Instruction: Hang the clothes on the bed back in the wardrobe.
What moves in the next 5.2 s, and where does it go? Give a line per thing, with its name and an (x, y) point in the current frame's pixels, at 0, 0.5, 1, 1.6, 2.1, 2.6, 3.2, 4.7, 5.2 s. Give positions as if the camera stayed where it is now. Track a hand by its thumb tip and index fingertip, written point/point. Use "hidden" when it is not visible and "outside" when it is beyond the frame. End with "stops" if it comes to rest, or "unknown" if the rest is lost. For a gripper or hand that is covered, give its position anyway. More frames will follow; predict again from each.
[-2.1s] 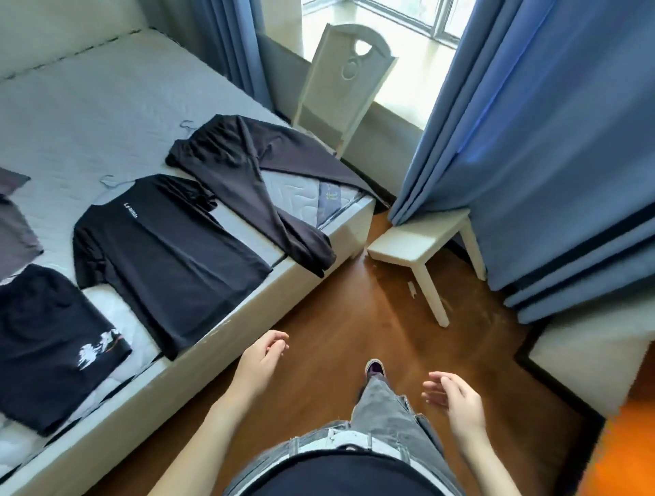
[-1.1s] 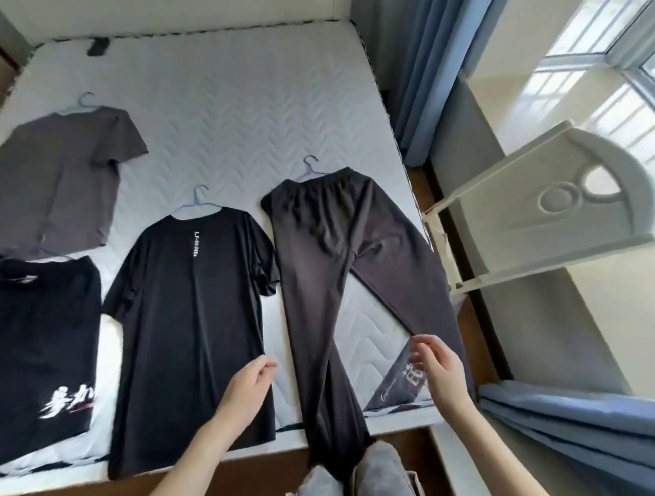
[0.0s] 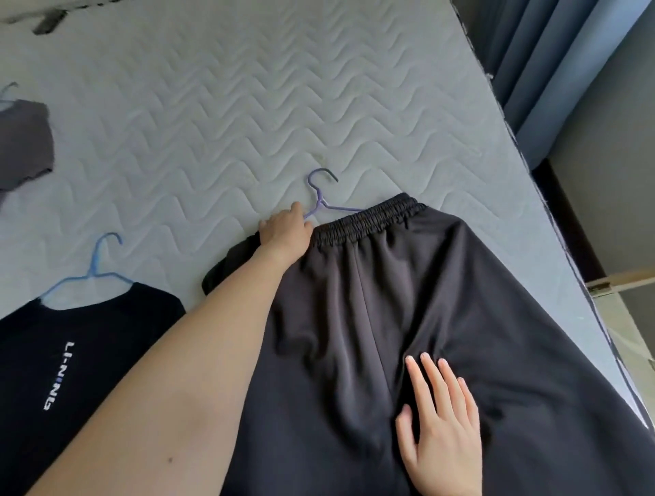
dark long trousers on purple hanger: (374, 348) (380, 413) hidden hidden hidden hidden hidden outside outside
left hand: (304, 220)/(298, 220) (294, 277)/(292, 305) unknown

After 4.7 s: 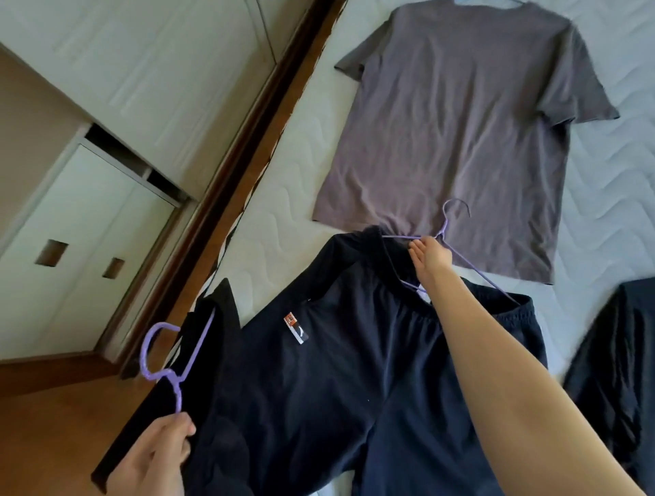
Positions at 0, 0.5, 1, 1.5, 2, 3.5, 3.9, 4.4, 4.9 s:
dark long trousers on purple hanger: (205, 430) (158, 490) outside hidden hidden hidden hidden hidden outside
navy printed shorts on purple hanger: (394, 368) (388, 386) outside hidden outside hidden hidden hidden hidden
left hand: (171, 414)/(172, 432) (54, 491)/outside unknown
right hand: (419, 242)/(414, 241) (433, 272)/(433, 265) unknown

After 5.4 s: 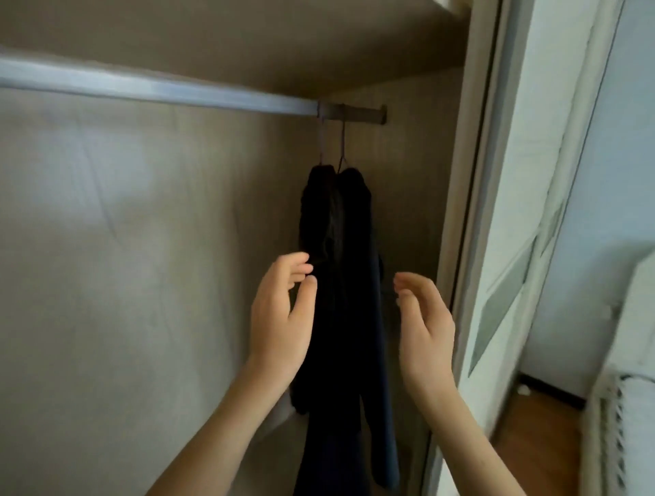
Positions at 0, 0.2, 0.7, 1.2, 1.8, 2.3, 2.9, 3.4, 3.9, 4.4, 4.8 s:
left hand: (311, 276)/(314, 257) outside/(332, 490) outside outside outside outside outside outside outside unknown
right hand: (404, 290)/(391, 275) outside outside outside outside outside outside outside unknown

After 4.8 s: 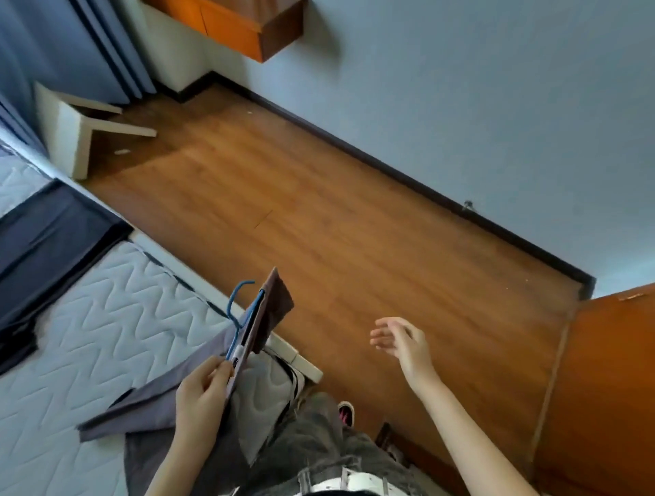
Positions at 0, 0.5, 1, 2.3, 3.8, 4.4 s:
grey T-shirt on blue hanger: (189, 404) (220, 300) (240, 170) (88, 167) (102, 281) (117, 263)
black Li-Ning T-shirt on blue hanger: (46, 261) (46, 261) (46, 261) (46, 261) (25, 326) (39, 270)
left hand: (229, 365)/(230, 384) (257, 210)/(267, 216) (216, 86)/(228, 88) (44, 108)/(44, 94) outside (37, 204)/(26, 200)
right hand: (389, 324)/(376, 328) (389, 185)/(381, 191) (336, 78)/(331, 86) (24, 75)/(24, 81) outside outside

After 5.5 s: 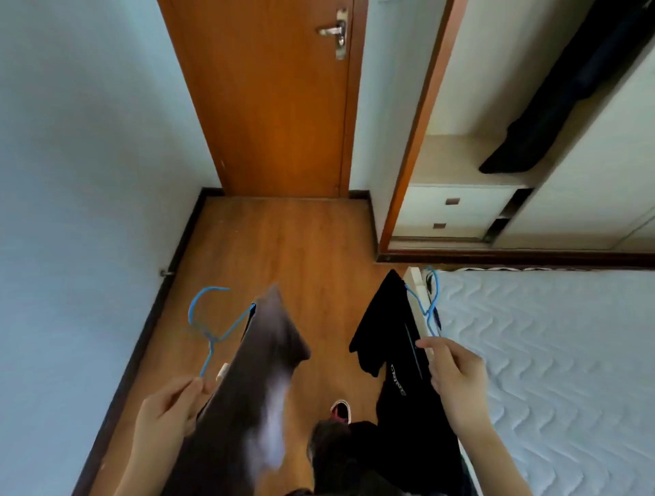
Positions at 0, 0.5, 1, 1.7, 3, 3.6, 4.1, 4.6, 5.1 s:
grey T-shirt on blue hanger: (246, 404) (256, 235) (333, 159) (459, 113) outside outside outside outside outside
black Li-Ning T-shirt on blue hanger: (409, 394) (374, 241) (398, 171) (498, 118) outside outside outside outside outside
left hand: (200, 381)/(212, 391) (253, 217)/(260, 222) (333, 134)/(326, 138) (465, 73)/(466, 74) outside outside outside outside outside
right hand: (434, 345)/(417, 351) (408, 203)/(397, 205) (436, 147)/(425, 146) (526, 81)/(517, 82) outside outside outside outside outside

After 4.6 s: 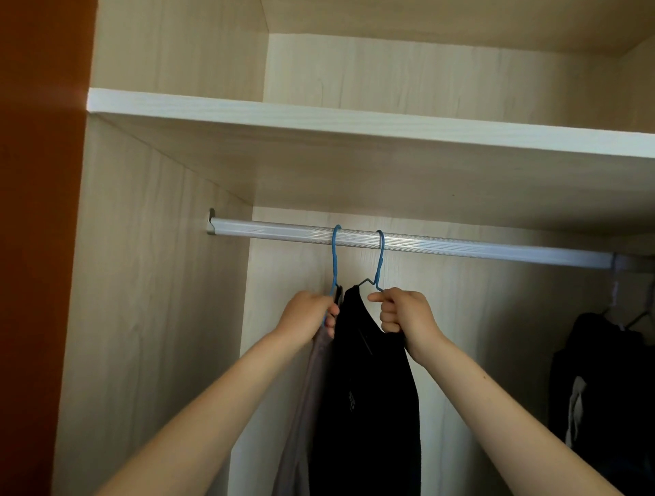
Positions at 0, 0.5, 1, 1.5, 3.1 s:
dark long trousers on purple hanger: (583, 394) (583, 394) (583, 394) (583, 394) (605, 480)
grey T-shirt on blue hanger: (302, 419) (329, 394) stops
black Li-Ning T-shirt on blue hanger: (365, 404) (386, 397) (410, 407) (446, 421) (462, 438)
left hand: (327, 299)/(336, 314) (313, 244)/(303, 229) stops
right hand: (385, 298)/(369, 301) (393, 288)/(391, 309) (444, 296)/(448, 321) (463, 292)/(471, 306) (608, 323)/(624, 330)

